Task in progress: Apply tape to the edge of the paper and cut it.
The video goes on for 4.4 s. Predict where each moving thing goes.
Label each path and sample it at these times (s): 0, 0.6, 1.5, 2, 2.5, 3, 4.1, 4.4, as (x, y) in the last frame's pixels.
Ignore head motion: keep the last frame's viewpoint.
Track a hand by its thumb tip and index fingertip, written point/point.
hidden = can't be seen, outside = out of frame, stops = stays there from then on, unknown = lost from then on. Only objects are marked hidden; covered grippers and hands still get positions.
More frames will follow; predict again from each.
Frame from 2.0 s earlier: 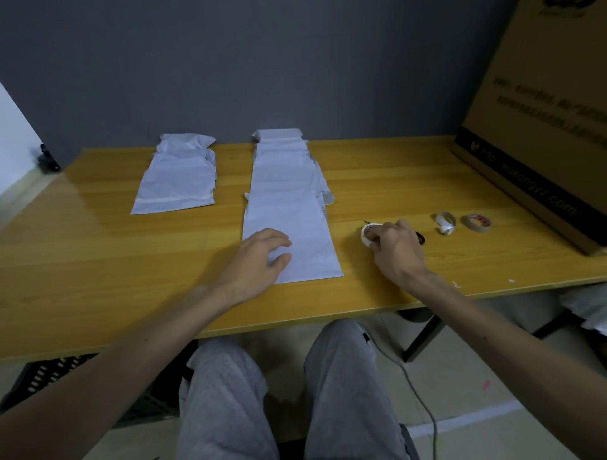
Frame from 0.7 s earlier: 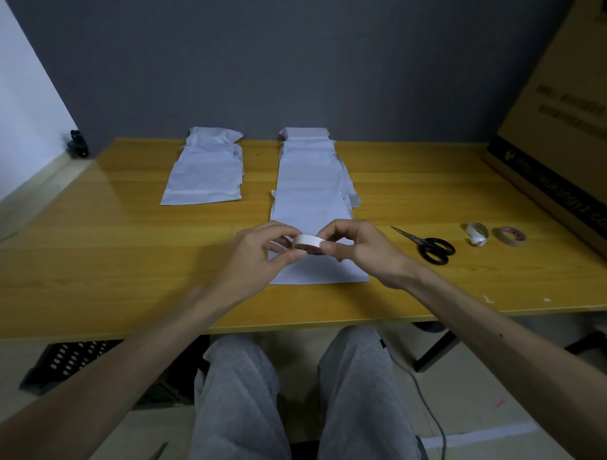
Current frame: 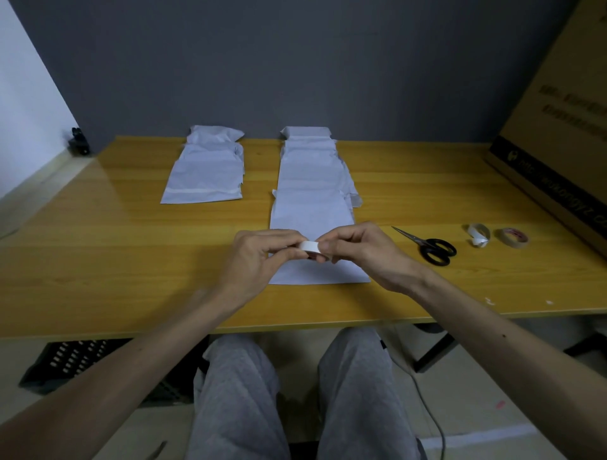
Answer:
left hand: (305, 248)/(311, 246) (304, 249)/(308, 248) (298, 252)/(305, 244) (300, 253)/(304, 253) (304, 255)/(303, 234) (308, 239)/(303, 252) stops
right hand: (320, 246)/(312, 249) (316, 249)/(312, 253) (318, 248)/(311, 261) (309, 255)/(309, 259) (321, 253)/(312, 247) (318, 250)/(311, 243) (315, 245)/(310, 238) (318, 245)/(313, 240)

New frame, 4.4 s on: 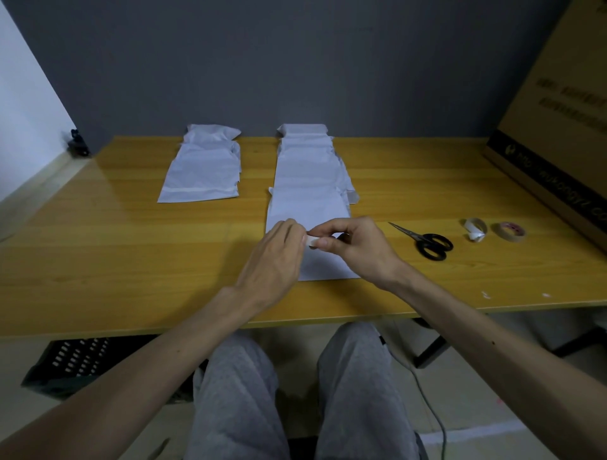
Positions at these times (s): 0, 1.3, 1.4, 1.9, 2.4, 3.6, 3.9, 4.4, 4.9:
white tape roll: (314, 242) (316, 244) (315, 243) (321, 221) (308, 211) (289, 233) (296, 230) (289, 241) (285, 245)
left hand: (300, 232)/(302, 247) (303, 234)/(302, 247) (300, 232)/(301, 246) (295, 212)/(289, 225) (260, 210)/(268, 235) (269, 240)/(269, 244) (273, 237)/(270, 242) (261, 246)/(261, 256) (263, 253)/(262, 254)
right hand: (312, 241)/(307, 237) (318, 244)/(312, 240) (319, 243)/(312, 239) (320, 210)/(315, 212) (315, 217)/(317, 199) (300, 236)/(295, 218) (307, 233)/(297, 217) (299, 239)/(293, 228) (294, 246)/(289, 233)

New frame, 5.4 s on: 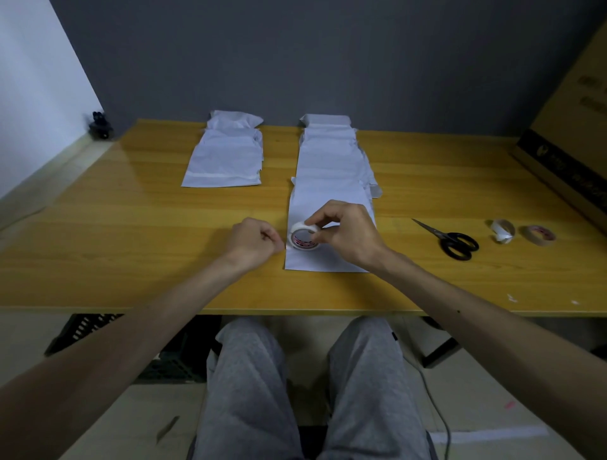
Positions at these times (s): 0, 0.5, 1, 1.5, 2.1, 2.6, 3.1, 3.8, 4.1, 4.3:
white tape roll: (304, 236) (303, 236) (302, 237) (301, 236) (302, 237) (303, 235) (304, 237) (327, 238) (333, 237) (333, 237)
left hand: (278, 243)/(285, 244) (285, 259)/(284, 252) (288, 263)/(288, 245) (291, 261)/(290, 249) (288, 260)/(292, 247) (293, 263)/(298, 238) (292, 256)/(296, 240) (289, 248)/(291, 241) (289, 248)/(291, 243) (290, 246)/(290, 247)
right hand: (314, 237)/(309, 225) (311, 235)/(306, 225) (311, 236)/(305, 225) (306, 238)/(303, 228) (308, 239)/(304, 226) (309, 235)/(305, 223) (311, 237)/(302, 226) (350, 229)/(322, 228) (351, 229)/(321, 227) (347, 226)/(318, 227)

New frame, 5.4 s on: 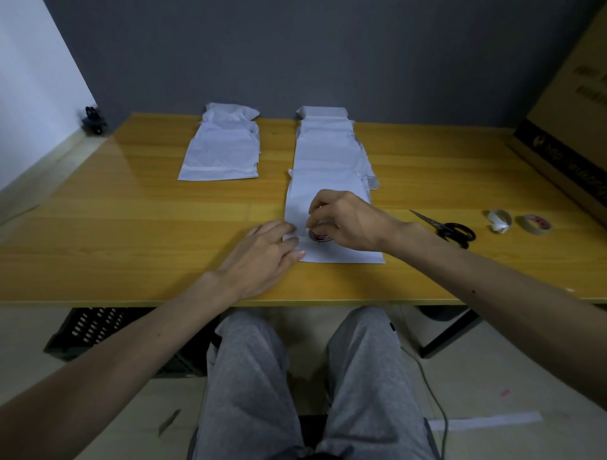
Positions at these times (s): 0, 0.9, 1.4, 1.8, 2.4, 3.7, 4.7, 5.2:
white tape roll: (321, 230) (320, 230) (320, 229) (319, 230) (337, 232) (353, 233) (344, 233) (339, 232)
left hand: (302, 250)/(294, 247) (316, 260)/(308, 229) (318, 260)/(313, 227) (318, 262)/(314, 227) (316, 261)/(312, 229) (314, 258)/(312, 230) (317, 258)/(313, 228) (324, 261)/(321, 233)
right hand: (318, 227)/(309, 228) (328, 227)/(317, 212) (328, 226)/(315, 212) (330, 228)/(316, 212) (351, 229)/(331, 213) (367, 229)/(346, 225) (359, 221)/(331, 222) (344, 221)/(341, 224)

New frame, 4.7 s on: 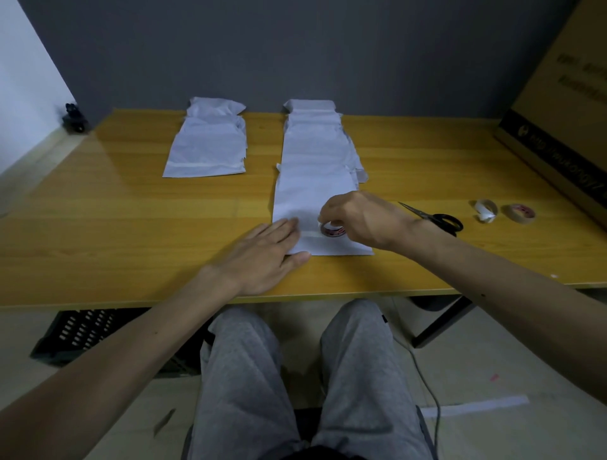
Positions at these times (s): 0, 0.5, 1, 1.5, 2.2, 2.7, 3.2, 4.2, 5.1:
white tape roll: (333, 227) (328, 226) (328, 226) (339, 227) (340, 226) (357, 227) (371, 228) (369, 229) (356, 231)
left hand: (306, 252)/(302, 223) (313, 255)/(310, 227) (328, 254)/(317, 224) (336, 252)/(326, 222) (337, 253)/(331, 225) (334, 255)/(328, 229) (335, 257)/(329, 229) (337, 255)/(329, 227) (329, 258)/(323, 227)
right hand: (348, 214)/(319, 216) (333, 215)/(330, 217) (339, 223)/(323, 212) (348, 223)/(343, 213) (351, 222)/(342, 217) (371, 222)/(359, 215) (386, 221)/(366, 219) (387, 223)/(361, 220) (365, 224)/(346, 220)

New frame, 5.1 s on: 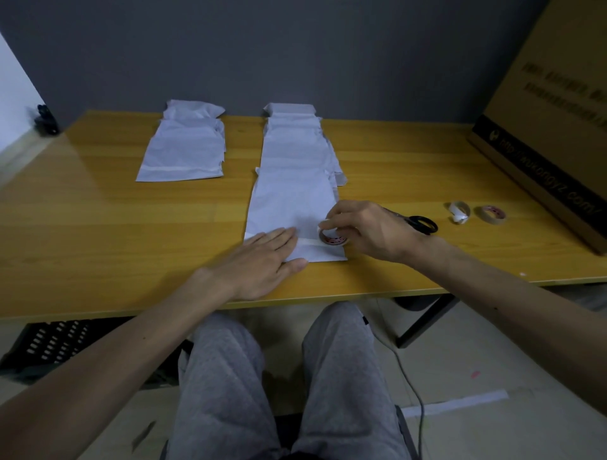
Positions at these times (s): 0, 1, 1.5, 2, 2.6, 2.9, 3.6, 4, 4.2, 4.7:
white tape roll: (333, 234) (339, 232) (353, 234) (359, 234) (354, 235) (352, 234) (351, 235) (348, 233) (351, 233) (357, 234)
left hand: (305, 262)/(300, 231) (330, 265)/(324, 235) (328, 266)/(323, 237) (328, 265)/(323, 237) (328, 264)/(323, 237) (335, 261)/(324, 233) (345, 255)/(333, 236) (347, 262)/(339, 230) (346, 265)/(338, 232) (347, 268)/(339, 235)
right hand: (341, 227)/(323, 224) (357, 224)/(332, 220) (382, 233)/(347, 225) (385, 228)/(351, 229) (371, 224)/(347, 226) (363, 226)/(338, 228) (355, 229)/(344, 221) (354, 231)/(346, 218) (359, 231)/(349, 220) (366, 231)/(352, 220)

